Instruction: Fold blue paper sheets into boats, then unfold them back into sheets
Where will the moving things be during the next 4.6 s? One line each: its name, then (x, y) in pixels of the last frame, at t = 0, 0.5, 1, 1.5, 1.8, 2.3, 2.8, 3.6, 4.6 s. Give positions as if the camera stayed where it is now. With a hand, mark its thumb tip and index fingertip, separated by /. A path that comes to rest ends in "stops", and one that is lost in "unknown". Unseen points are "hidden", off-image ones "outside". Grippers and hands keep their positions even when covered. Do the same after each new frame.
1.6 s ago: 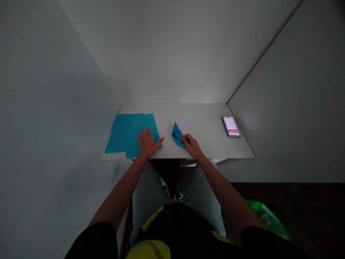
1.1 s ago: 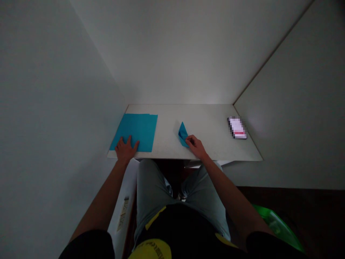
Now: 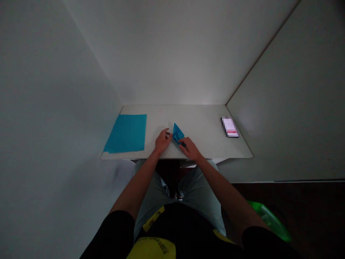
creased blue origami paper: (178, 134) (177, 138) (176, 141) (175, 142) (175, 142) (177, 141) (176, 142) (178, 139) (178, 138)
left hand: (172, 134)/(170, 129) (170, 136)/(170, 126) (172, 135)/(173, 133) (174, 135)/(174, 135) (170, 133)/(172, 134) (168, 130)/(170, 134) (176, 136)/(174, 136) (168, 132)/(167, 135) (174, 137)/(173, 136)
right hand: (179, 146)/(177, 143) (179, 147)/(177, 141) (181, 141)/(181, 136) (180, 143)/(180, 139) (181, 142)/(181, 137) (184, 140)/(183, 136) (181, 141)/(181, 138) (184, 137)/(183, 132) (180, 135)/(181, 133)

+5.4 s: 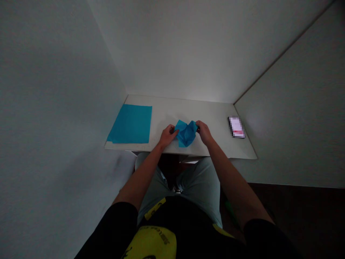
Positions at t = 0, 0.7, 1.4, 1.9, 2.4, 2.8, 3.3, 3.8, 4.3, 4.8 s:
creased blue origami paper: (186, 133) (189, 135) (192, 130) (194, 134) (191, 137) (191, 138) (190, 140) (188, 138) (189, 129) (191, 130)
left hand: (179, 130)/(175, 131) (177, 128)/(174, 130) (174, 124)/(170, 128) (178, 127)/(176, 123) (180, 141)/(182, 134) (173, 136)/(167, 128) (177, 139)/(174, 130) (177, 141)/(178, 132) (181, 146)/(180, 134) (180, 145)/(181, 133)
right hand: (195, 122)/(196, 127) (205, 122)/(206, 125) (210, 130)/(206, 132) (212, 134)/(212, 135) (193, 142)/(192, 133) (187, 144)/(191, 134) (185, 140)/(188, 136) (186, 127)/(190, 119) (188, 119)/(193, 113) (200, 121)/(203, 114)

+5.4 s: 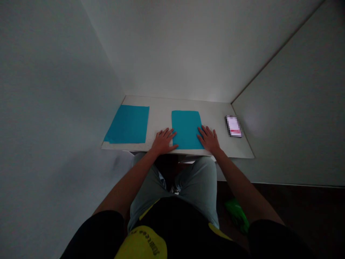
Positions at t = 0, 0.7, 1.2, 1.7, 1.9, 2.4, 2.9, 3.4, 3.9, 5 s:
creased blue origami paper: (187, 129) (185, 132) (184, 132) (143, 125) (133, 126) (133, 126) (134, 126) (135, 126) (169, 123) (186, 135)
left hand: (177, 145)/(178, 133) (177, 134)/(171, 126) (177, 135)/(170, 126) (130, 122)/(126, 118) (119, 124)/(117, 118) (139, 130)/(133, 123) (134, 128)/(120, 123) (129, 124)/(121, 117) (159, 122)/(159, 120) (176, 133)/(175, 129)
right hand: (198, 136)/(198, 128) (196, 141)/(198, 135) (196, 141)/(198, 135) (197, 139)/(202, 130) (197, 139)/(202, 130) (197, 139)/(201, 132) stops

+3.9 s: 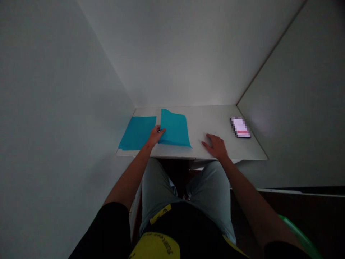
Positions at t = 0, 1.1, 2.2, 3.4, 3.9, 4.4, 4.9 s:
creased blue origami paper: (174, 129) (191, 139) (192, 145) (186, 143) stops
left hand: (165, 129)/(164, 127) (180, 137)/(179, 134) (187, 146)/(185, 137) (181, 145)/(172, 133) (181, 146)/(179, 132) (184, 157)/(185, 144) (181, 153)/(183, 148)
right hand: (203, 141)/(206, 135) (205, 140)/(204, 136) (199, 139)/(199, 132) (195, 144)/(200, 134) (194, 144)/(199, 131) (189, 157)/(187, 144) (190, 155)/(189, 147)

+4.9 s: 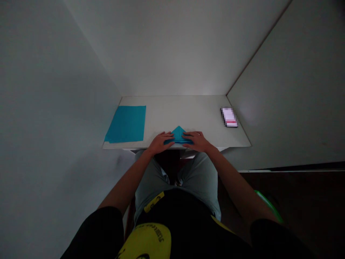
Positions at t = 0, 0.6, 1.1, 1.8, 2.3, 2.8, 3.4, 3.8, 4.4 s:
creased blue origami paper: (179, 135) (179, 137) (180, 136) (179, 139) (180, 137) (179, 134) (180, 145) stops
left hand: (173, 143)/(175, 139) (173, 141)/(176, 138) (175, 139)/(177, 134) (171, 149)/(173, 138) (167, 133)/(166, 130) (169, 136)/(169, 131) (165, 147)/(169, 144) (166, 143)/(165, 135) (166, 144)/(164, 137)
right hand: (182, 145)/(181, 137) (187, 140)/(182, 135) (187, 137)/(184, 132) (190, 149)/(187, 138) (193, 133)/(191, 128) (189, 137)/(184, 133) (193, 146)/(188, 144) (191, 142)/(189, 133) (191, 143)/(188, 134)

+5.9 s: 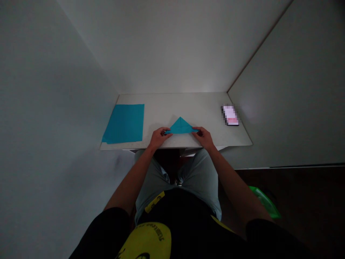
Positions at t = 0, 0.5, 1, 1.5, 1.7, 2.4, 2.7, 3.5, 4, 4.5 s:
creased blue origami paper: (181, 127) (182, 129) (182, 129) (182, 131) (180, 130) (174, 131) (175, 133) (175, 142) (178, 129) (177, 128)
left hand: (172, 134)/(169, 130) (170, 130)/(167, 133) (172, 136)/(169, 137) (176, 131)/(178, 128) (174, 129)/(175, 124) (168, 134)/(170, 133) (170, 135)/(170, 134) (172, 153)/(174, 138) (171, 129)/(171, 126) (174, 131)/(171, 126)
right hand: (192, 132)/(192, 129) (191, 132)/(192, 127) (188, 128)/(190, 124) (184, 131)/(185, 125) (182, 134)/(183, 123) (181, 135)/(179, 130) (181, 133)/(179, 129) (180, 154)/(177, 138) (185, 130)/(185, 127) (187, 131)/(188, 128)

